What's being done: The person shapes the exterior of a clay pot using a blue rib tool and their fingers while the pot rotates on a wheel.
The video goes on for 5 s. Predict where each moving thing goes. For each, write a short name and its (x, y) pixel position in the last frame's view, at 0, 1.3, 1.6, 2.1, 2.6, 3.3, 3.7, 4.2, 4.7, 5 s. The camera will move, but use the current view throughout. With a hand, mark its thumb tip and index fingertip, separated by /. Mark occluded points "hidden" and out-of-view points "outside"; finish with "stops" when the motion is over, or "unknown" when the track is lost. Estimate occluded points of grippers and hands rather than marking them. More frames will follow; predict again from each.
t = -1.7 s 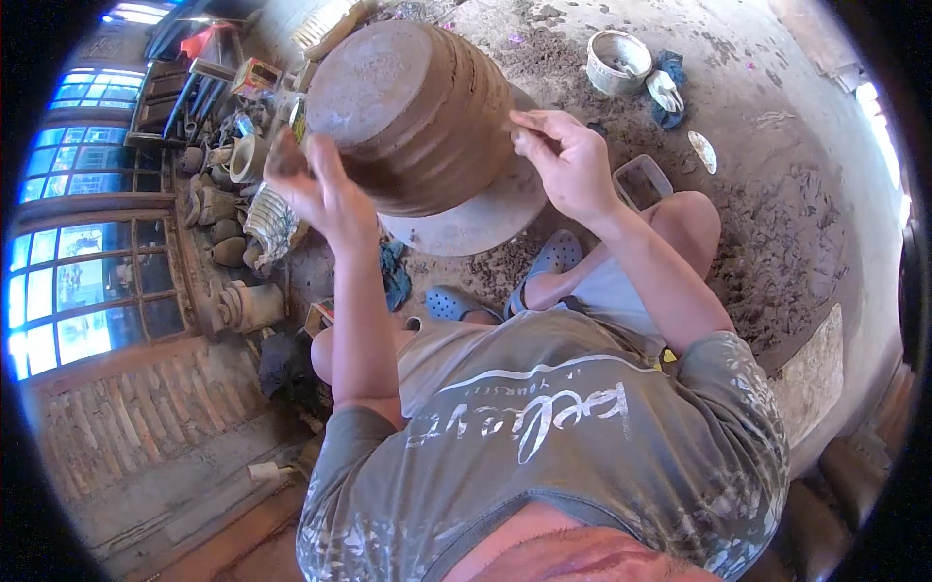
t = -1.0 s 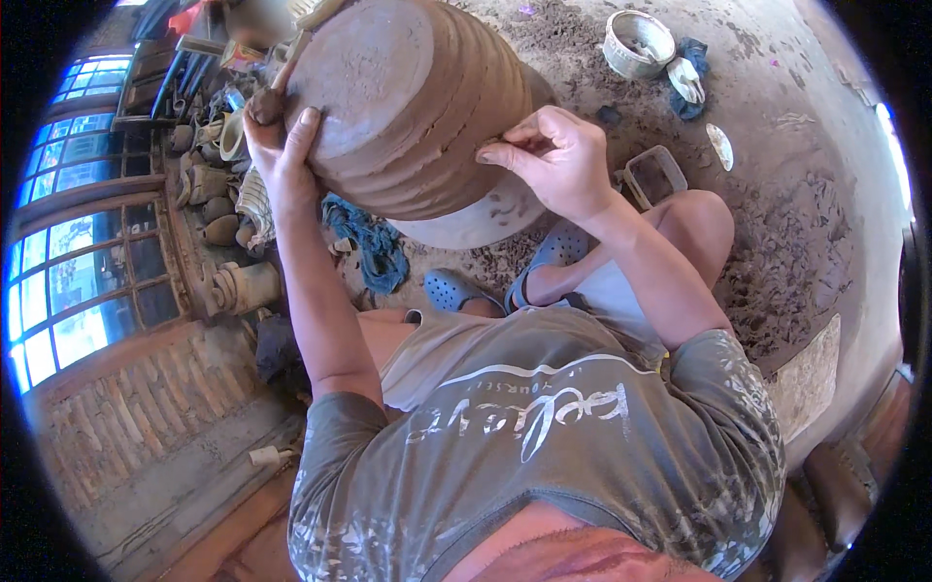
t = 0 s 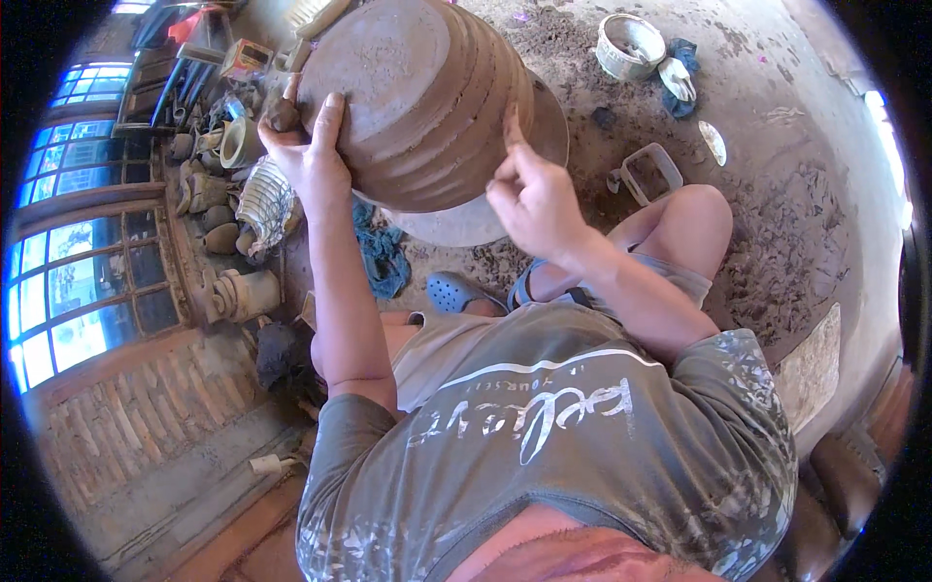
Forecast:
small lump of clay: (282, 115) (492, 238) (500, 230) (281, 133) (282, 115) (280, 105) (291, 123) (292, 131) (283, 129) (278, 127)
left hand: (333, 96)/(287, 88) (499, 234)/(509, 246) (497, 220)/(513, 253) (322, 115)/(289, 120) (321, 104)/(288, 93) (316, 105)/(290, 84) (333, 101)/(288, 104) (300, 112)/(297, 114) (438, 200)/(450, 202) (504, 226)/(507, 238)
right hand: (496, 182)/(506, 121) (512, 256)/(505, 229) (516, 250)/(512, 230) (527, 151)/(528, 131) (493, 164)/(509, 152) (540, 74)/(533, 66) (512, 180)/(509, 140) (510, 181)/(515, 117) (494, 238)/(489, 194) (514, 252)/(510, 233)

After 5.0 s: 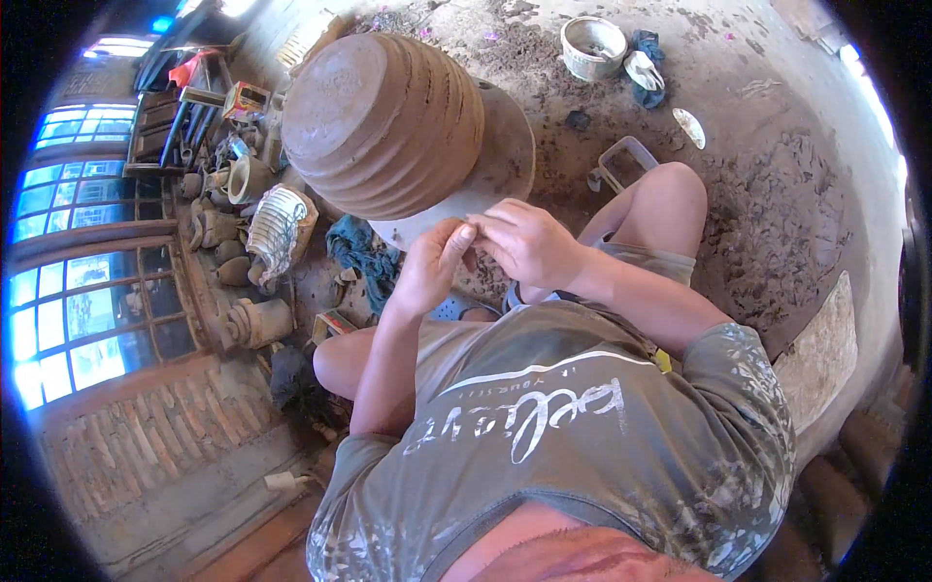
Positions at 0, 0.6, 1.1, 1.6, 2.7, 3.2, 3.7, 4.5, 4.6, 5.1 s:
small lump of clay: (269, 159) (260, 158) (267, 135) (266, 129) (270, 154) (270, 151) (266, 167) (263, 150) (263, 147) (262, 137)
left hand: (469, 225)/(478, 238) (286, 137)/(269, 145) (291, 128)/(273, 120) (285, 130)/(273, 118) (295, 133)/(275, 145) (294, 129)/(277, 141) (264, 172)/(266, 168) (436, 220)/(445, 236) (341, 200)/(358, 204) (300, 126)/(268, 126)
right hand: (483, 248)/(476, 231) (487, 157)/(488, 136) (465, 169)/(479, 157) (482, 119)/(487, 108) (475, 182)/(467, 139) (491, 123)/(477, 105) (448, 247)/(444, 232) (474, 232)/(470, 214) (482, 197)/(481, 180) (462, 184)/(472, 172)

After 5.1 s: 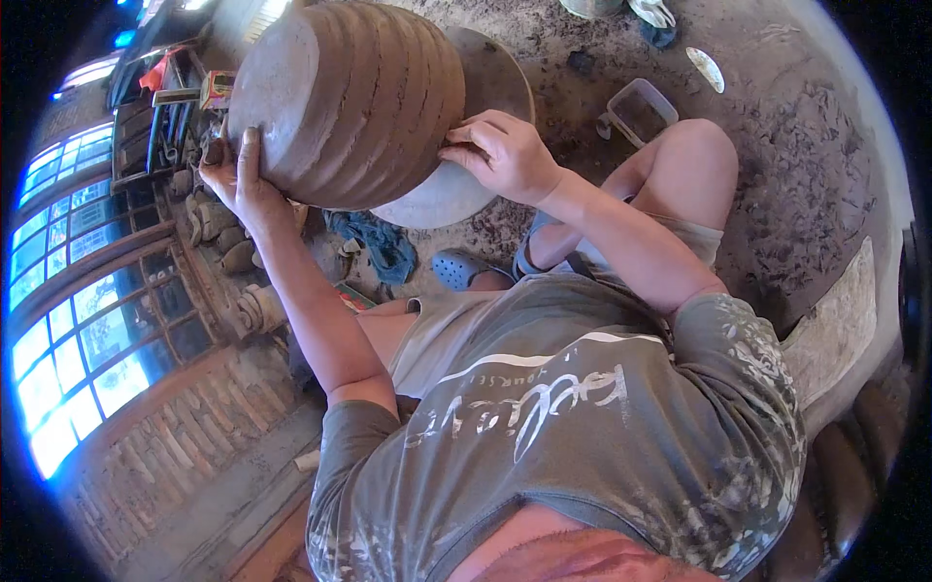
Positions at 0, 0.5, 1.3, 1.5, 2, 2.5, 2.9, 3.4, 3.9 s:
ribbed brown clay pot: (348, 105) (346, 109) (349, 107) (347, 105) (346, 106) (350, 100) (350, 100) (346, 108) (335, 119)
small lump of clay: (214, 151) (212, 148) (227, 167) (226, 167) (230, 166) hidden hidden hidden hidden
left hand: (251, 130)/(221, 135) (238, 145)/(218, 135) (257, 127)/(232, 146) (258, 127)/(231, 146) (260, 124)/(236, 148) (454, 243)/(461, 252) (319, 190)/(263, 210) (279, 193)/(264, 190) (252, 198)/(268, 168)
right hand: (448, 157)/(457, 141) (470, 78)/(485, 63) (448, 180)/(454, 121) (447, 212)/(440, 161) (469, 157)/(455, 122) (474, 258)/(440, 223) (658, 131)/(661, 124) (759, 265)/(748, 274) (774, 254)/(773, 271)

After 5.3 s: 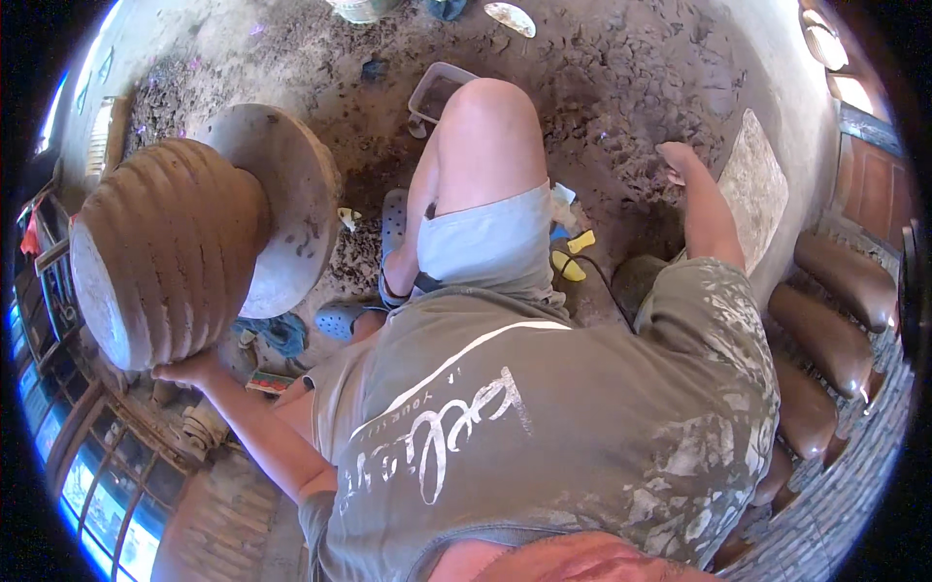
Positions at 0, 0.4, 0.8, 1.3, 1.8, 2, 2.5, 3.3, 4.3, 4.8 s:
round pottery wheel: (288, 218) (288, 218) (288, 218) (288, 218) (292, 239) stops
small lump of clay: hidden hidden hidden (602, 81) (461, 105) (415, 138) (361, 244) hidden hidden hidden
left hand: (146, 373)/(147, 327) (144, 379)/(144, 332) (146, 376)/(146, 329) (147, 352)/(142, 306) (339, 249)/(291, 245) (389, 268)/(348, 226) (318, 223)/(387, 216) (273, 150)/(368, 90) (457, 190)/(485, 175) (361, 200)/(381, 170)
right hand: (661, 146)/(662, 157) (663, 158)/(666, 159) (658, 164)/(660, 164) (598, 78)/(589, 81) (465, 115)/(453, 113) (418, 157)/(410, 146) (360, 268)/(347, 238) (347, 212)/(339, 128) (656, 183)/(677, 160) (655, 304)/(650, 285)

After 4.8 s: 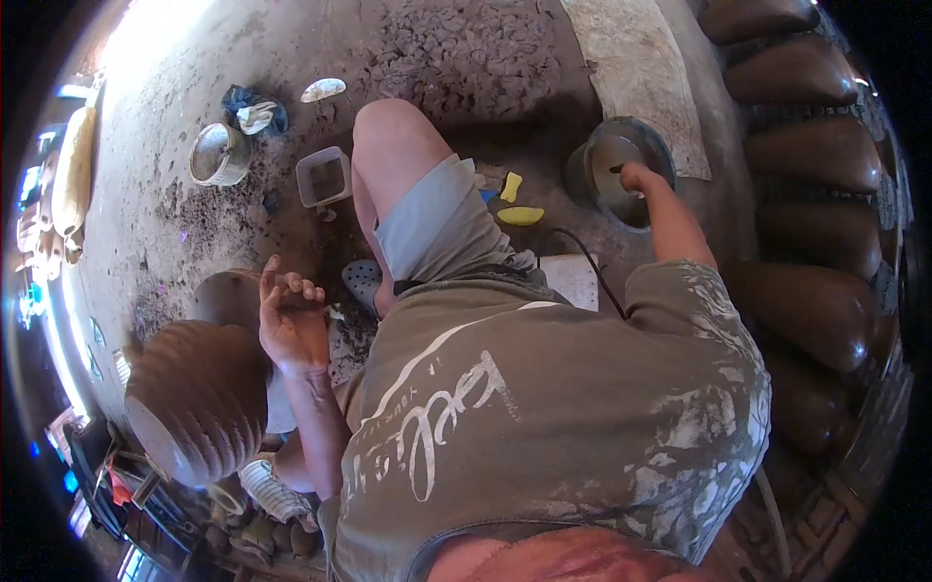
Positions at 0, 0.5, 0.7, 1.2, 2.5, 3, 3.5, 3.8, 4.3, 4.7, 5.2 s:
small lump of clay: hidden hidden hidden hidden (281, 426) (219, 511) (162, 459) (158, 457) (147, 452) (145, 450) (153, 461)
left hand: (273, 286)/(275, 260) outside outside outside (272, 420)/(277, 406) (211, 510)/(209, 496) (156, 444)/(166, 458) (156, 440)/(161, 456) (152, 438)/(135, 438) (155, 439)/(135, 434) (154, 446)/(144, 444)
right hand: (619, 181)/(604, 170) (597, 131)/(608, 122) (527, 75)/(537, 61) (332, 146)/(319, 130) (285, 408)/(270, 408) (223, 427)/(213, 433) (216, 450)/(210, 456) (215, 454)/(211, 461) (214, 442)/(208, 451) (199, 412)/(193, 427) (199, 406)/(198, 420)

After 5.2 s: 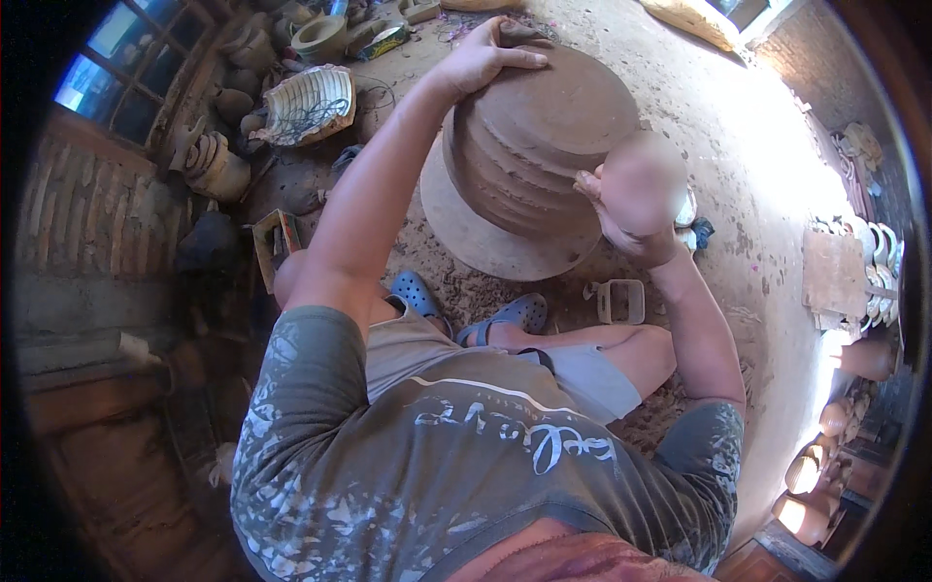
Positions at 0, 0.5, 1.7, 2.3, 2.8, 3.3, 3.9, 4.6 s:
small lump of clay: (520, 33) (486, 52) (534, 257) (497, 87) (483, 77) (486, 67) (505, 34) (486, 43)
left hand: (550, 62)/(535, 35) (493, 53)/(493, 46) (546, 261)/(543, 264) (541, 108)/(489, 74) (529, 95)/(478, 65) (540, 84)/(480, 62) (530, 62)/(531, 31) (517, 62)/(502, 37)
right hand: (591, 191)/(585, 183) (550, 171)/(552, 174) (558, 271)/(560, 258) (595, 200)/(602, 193) (563, 177)/(560, 167) (526, 155)/(530, 152) (547, 180)/(545, 172) (632, 162)/(631, 159)

